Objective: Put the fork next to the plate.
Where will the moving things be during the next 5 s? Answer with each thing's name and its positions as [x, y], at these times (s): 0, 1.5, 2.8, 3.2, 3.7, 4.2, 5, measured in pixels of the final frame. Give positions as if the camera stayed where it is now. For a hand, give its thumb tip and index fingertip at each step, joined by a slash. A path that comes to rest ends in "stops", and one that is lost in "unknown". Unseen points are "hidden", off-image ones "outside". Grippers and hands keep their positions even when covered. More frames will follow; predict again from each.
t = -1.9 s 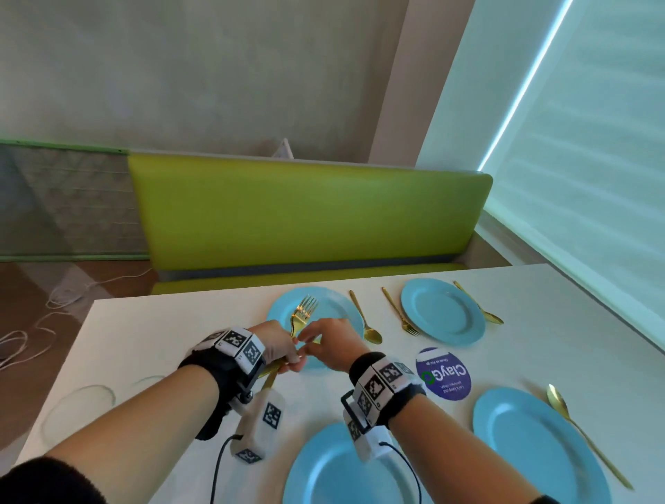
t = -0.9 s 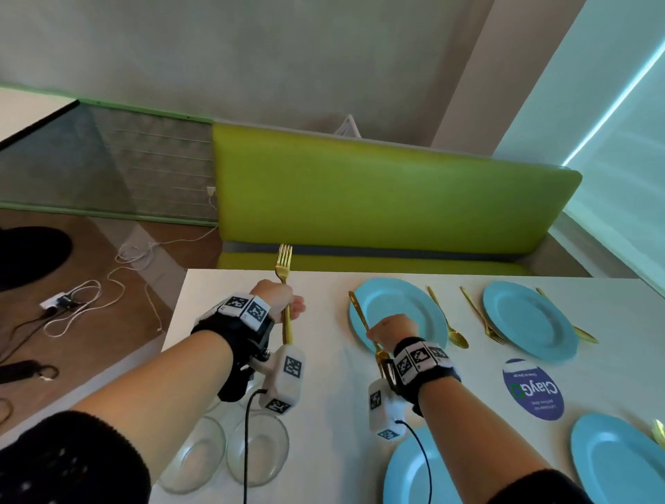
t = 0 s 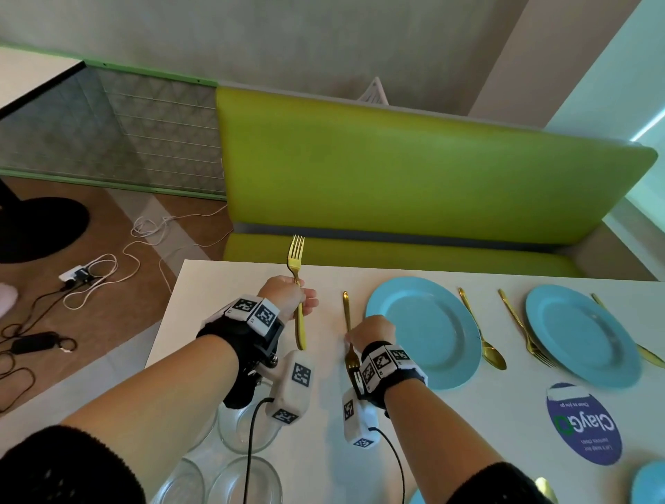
gold fork: [349, 333] [358, 323] stops
gold fork: [298, 291] [311, 310] outside outside outside outside outside
gold fork: [298, 291] [311, 310] [497, 494] [497, 503] outside outside outside
left hand: [297, 299]/[304, 284] [311, 319]/[319, 305] [497, 501]/[496, 474] outside/[489, 481] outside/[486, 481] outside/[491, 494] outside
right hand: [355, 336]/[361, 336] [348, 307]/[361, 326] outside outside outside outside outside

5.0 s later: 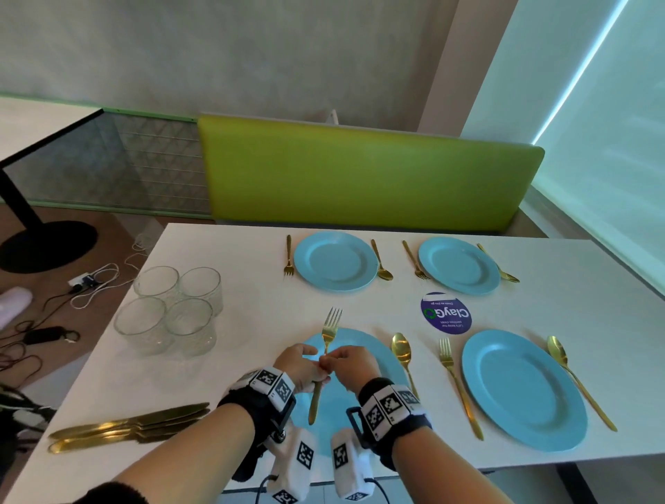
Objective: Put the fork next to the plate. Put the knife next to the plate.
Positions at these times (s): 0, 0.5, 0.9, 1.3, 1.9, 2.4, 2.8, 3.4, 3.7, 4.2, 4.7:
gold fork: [323, 363] [274, 389] [270, 387] [274, 384] [280, 387] [274, 373] stops
gold knife: [130, 423] [130, 423] [130, 423] [130, 423] [130, 423] [200, 411] [200, 411] [232, 388] [248, 396] [263, 386] [280, 386]
gold knife: [130, 428] [130, 428] [130, 428] [130, 428] [130, 428] [203, 414] [207, 410] [244, 386] [259, 389] [253, 378] [249, 365]
gold knife: [128, 433] [128, 433] [128, 433] [128, 433] [128, 433] [204, 417] [208, 411] [245, 385] [260, 389] [254, 378] [250, 365]
gold knife: [125, 437] [125, 437] [125, 437] [125, 437] [125, 437] [204, 422] [208, 411] [245, 385] [261, 389] [254, 378] [250, 365]
left hand: [327, 375]/[319, 354] [226, 380]/[224, 366] [211, 379]/[206, 369] [203, 378]/[197, 368] [192, 379]/[194, 368] [115, 418]/[129, 405] [123, 418]/[136, 411] [183, 413]/[167, 419] [206, 414]/[215, 412] [207, 393]/[212, 393] [198, 371]/[204, 369]
right hand: [320, 357]/[326, 366] [265, 383]/[279, 386] [274, 386]/[283, 386] [279, 382]/[291, 377] [275, 385]/[298, 383] [246, 393]/[270, 389] [242, 410]/[258, 407] [199, 410]/[200, 427] [205, 407]/[201, 420] [229, 388]/[225, 401] [254, 386]/[266, 391]

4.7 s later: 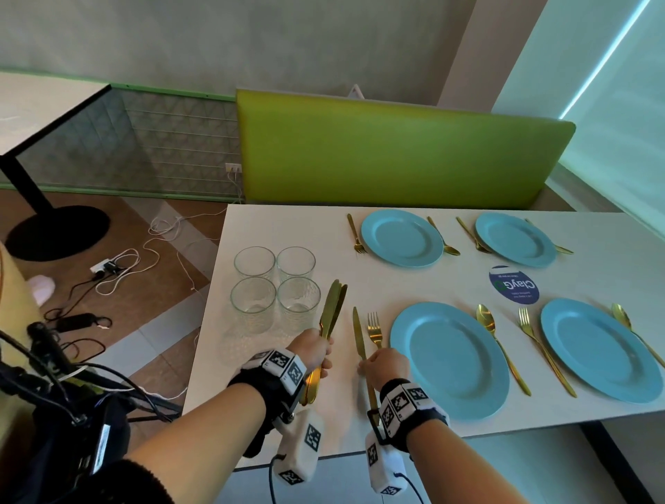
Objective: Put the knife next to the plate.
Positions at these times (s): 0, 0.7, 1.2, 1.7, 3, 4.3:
gold knife: [365, 358] [368, 353] [371, 357] [372, 355] [362, 332] [362, 332]
gold knife: [323, 341] [328, 330] [327, 335] [325, 335] [427, 342] [556, 333]
gold knife: [323, 341] [328, 331] [328, 337] [327, 336] [429, 342] [495, 289]
gold knife: [323, 341] [328, 331] [328, 337] [327, 336] [429, 342] [494, 289]
left hand: [323, 345]/[334, 343] [332, 339]/[339, 335] [333, 340]/[337, 345] [332, 338]/[338, 342] [416, 342]/[424, 353] [474, 296]/[479, 302]
right hand: [365, 358]/[372, 363] [370, 358]/[374, 358] [377, 362]/[378, 363] [379, 359]/[379, 361] [422, 340]/[420, 349] [534, 351]/[527, 350]

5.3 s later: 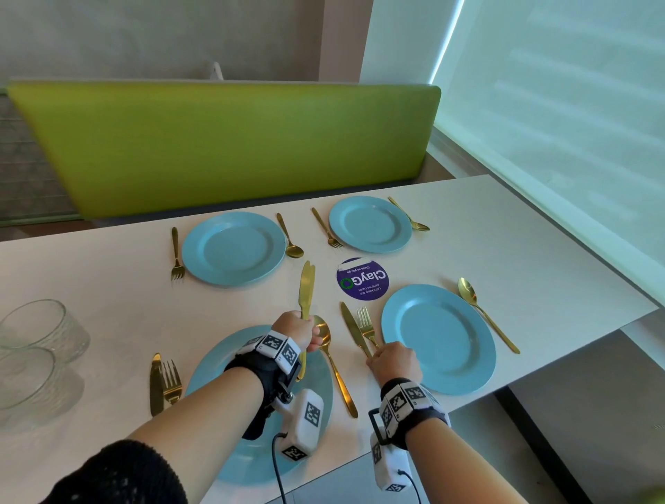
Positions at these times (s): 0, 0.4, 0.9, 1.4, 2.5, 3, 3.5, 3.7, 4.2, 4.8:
gold knife: [368, 351] [371, 342] [375, 330] stops
gold knife: [304, 315] [294, 315] [240, 285] [304, 253] [315, 234] [313, 229] [313, 226] [313, 226] [320, 237] [320, 237]
gold knife: [304, 315] [283, 312] [236, 282] [196, 241] [202, 217] [198, 221] [200, 226] [200, 227] [205, 243] [97, 298]
left hand: [310, 317]/[316, 323] [290, 307]/[299, 316] [247, 280]/[251, 288] [199, 240]/[207, 244] [203, 215]/[212, 217] [202, 223]/[206, 222] [203, 225]/[210, 227] [206, 225]/[211, 229] [199, 246]/[205, 245] [77, 302]/[100, 305]
right hand: [371, 358]/[377, 358] [316, 320]/[311, 312] [235, 304]/[236, 301] [306, 255]/[311, 258] [318, 234]/[323, 236] [317, 229]/[323, 230] [318, 228]/[321, 228] [317, 228]/[321, 230] [218, 229]/[211, 220] [90, 299]/[102, 289]

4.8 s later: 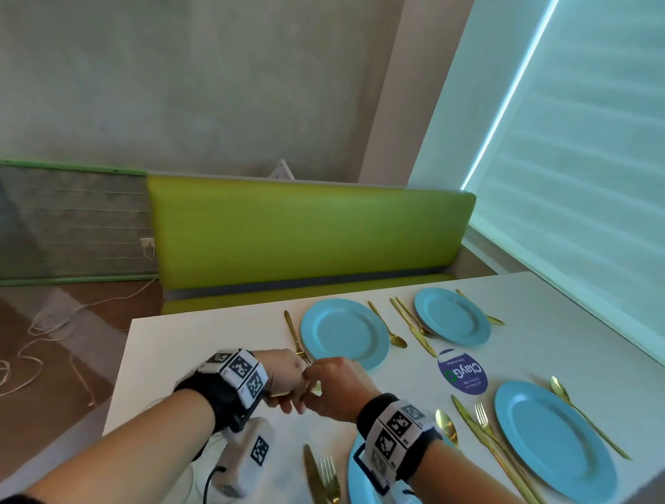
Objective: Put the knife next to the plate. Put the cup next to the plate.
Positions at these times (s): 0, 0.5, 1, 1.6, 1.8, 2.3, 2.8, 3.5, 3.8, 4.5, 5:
gold knife: [301, 391] [286, 363] [286, 347] [284, 338] [285, 338] [284, 337] [288, 349] stops
clear drinking glass: [158, 482] [158, 482] [158, 482] [158, 482] [158, 482] [158, 482] [158, 482] [158, 482] [158, 482] [163, 492] [211, 490]
clear drinking glass: [227, 464] [227, 464] [227, 464] [227, 464] [227, 464] [227, 464] [227, 464] [227, 464] [227, 464] [230, 469] [301, 456]
left hand: [295, 396]/[308, 399] [245, 314]/[235, 319] [231, 302]/[235, 304] [239, 306]/[244, 303] [240, 306]/[244, 304] [231, 309]/[236, 307] [230, 313]/[235, 311] outside outside outside/[143, 478] outside/[196, 470]
right hand: [303, 393]/[300, 382] [289, 361]/[290, 366] [287, 341]/[292, 343] [290, 330]/[291, 334] [292, 329]/[292, 334] [293, 328]/[293, 333] [286, 340]/[295, 340] [272, 491]/[289, 473] outside/[265, 457] outside/[244, 453] [275, 500]/[313, 447]

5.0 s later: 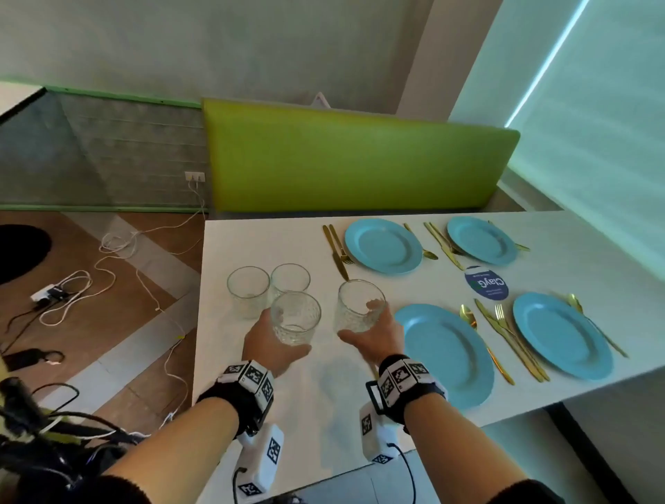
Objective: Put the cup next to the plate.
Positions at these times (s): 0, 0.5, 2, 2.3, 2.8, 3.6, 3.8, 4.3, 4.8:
clear drinking glass: [295, 319] [416, 267] [501, 267] [504, 270] stops
clear drinking glass: [359, 307] [502, 279] [560, 266] stops
left hand: [311, 346]/[282, 309] [432, 293]/[402, 257] [510, 283]/[487, 265] [512, 287]/[489, 264] [515, 290]/[485, 256] [336, 328]/[328, 335] [274, 327]/[235, 327] [268, 313]/[221, 289] [269, 309]/[241, 285]
right hand: [340, 332]/[366, 306] [480, 296]/[512, 287] [541, 271]/[565, 276] [540, 272]/[565, 277] [553, 282]/[575, 288] [366, 302]/[372, 298] [318, 304]/[330, 299] [282, 309]/[308, 282] [281, 303]/[303, 281]

